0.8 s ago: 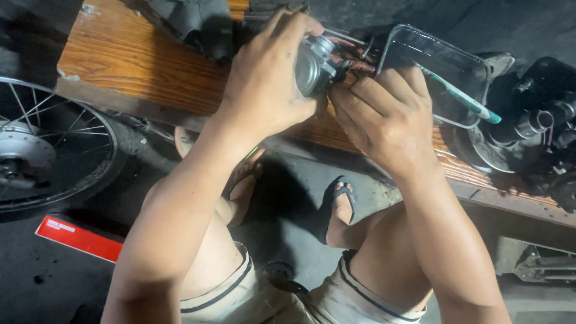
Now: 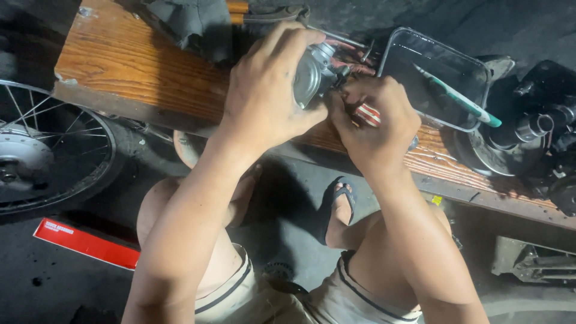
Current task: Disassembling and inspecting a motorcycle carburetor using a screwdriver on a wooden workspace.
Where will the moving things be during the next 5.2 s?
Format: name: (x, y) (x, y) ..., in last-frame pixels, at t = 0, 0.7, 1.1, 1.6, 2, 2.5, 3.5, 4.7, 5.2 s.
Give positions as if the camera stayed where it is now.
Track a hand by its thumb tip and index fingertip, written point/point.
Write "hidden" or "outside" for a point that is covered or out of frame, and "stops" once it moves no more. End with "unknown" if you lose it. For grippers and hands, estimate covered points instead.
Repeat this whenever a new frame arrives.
screwdriver with stars-and-stripes handle: (367, 113) (371, 116) (382, 125) (378, 132) (376, 131) (395, 125) (396, 120) (388, 123) (388, 124)
left hand: (316, 103)/(317, 39) (322, 92)/(319, 42) (321, 92)/(320, 41) (322, 94)/(323, 40) (323, 92)/(322, 41) stops
right hand: (335, 97)/(351, 89) (383, 131)/(393, 108) (394, 145)/(403, 122) (387, 154)/(401, 134) (384, 155)/(395, 133) (417, 154)/(451, 141) (442, 151)/(451, 131) (436, 158)/(431, 134) (451, 141)/(422, 150)

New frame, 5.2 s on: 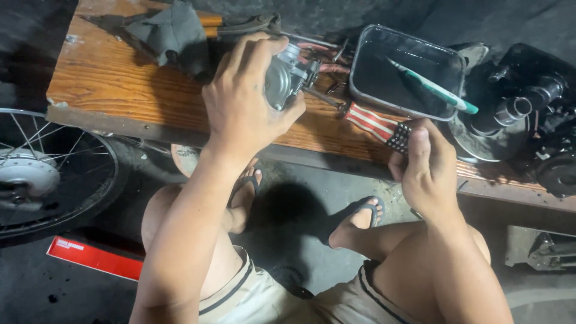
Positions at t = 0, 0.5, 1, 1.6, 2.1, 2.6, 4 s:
right hand: (422, 127)/(399, 139) (408, 151)/(412, 124) (404, 130)/(388, 147) (422, 129)/(396, 138) (416, 140)/(408, 125) (413, 151)/(411, 122) (408, 158)/(408, 117)

